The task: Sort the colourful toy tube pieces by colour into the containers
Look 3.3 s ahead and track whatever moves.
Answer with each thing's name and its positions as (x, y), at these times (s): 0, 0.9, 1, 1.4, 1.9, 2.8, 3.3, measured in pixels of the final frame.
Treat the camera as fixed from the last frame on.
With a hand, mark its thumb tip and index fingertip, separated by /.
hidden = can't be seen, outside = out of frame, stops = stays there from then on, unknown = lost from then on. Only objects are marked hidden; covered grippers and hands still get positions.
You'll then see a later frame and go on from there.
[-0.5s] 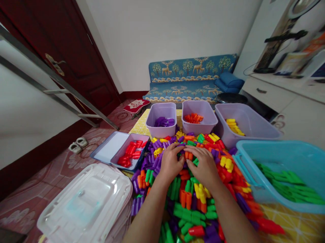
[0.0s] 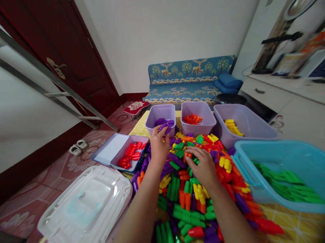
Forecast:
purple toy tube piece: (176, 160) (177, 159) (176, 155) (165, 140) hidden hidden hidden
left hand: (167, 134)/(169, 127) (171, 158)/(174, 153) (169, 156)/(172, 152) (164, 143)/(163, 141) (162, 138)/(161, 129) (180, 156)/(181, 148) (171, 158)/(180, 147)
right hand: (188, 156)/(185, 152) (188, 156)/(185, 152) (188, 156)/(185, 152) (187, 156)/(185, 152) (188, 156)/(184, 153) (200, 156)/(202, 146) (181, 164)/(178, 151)

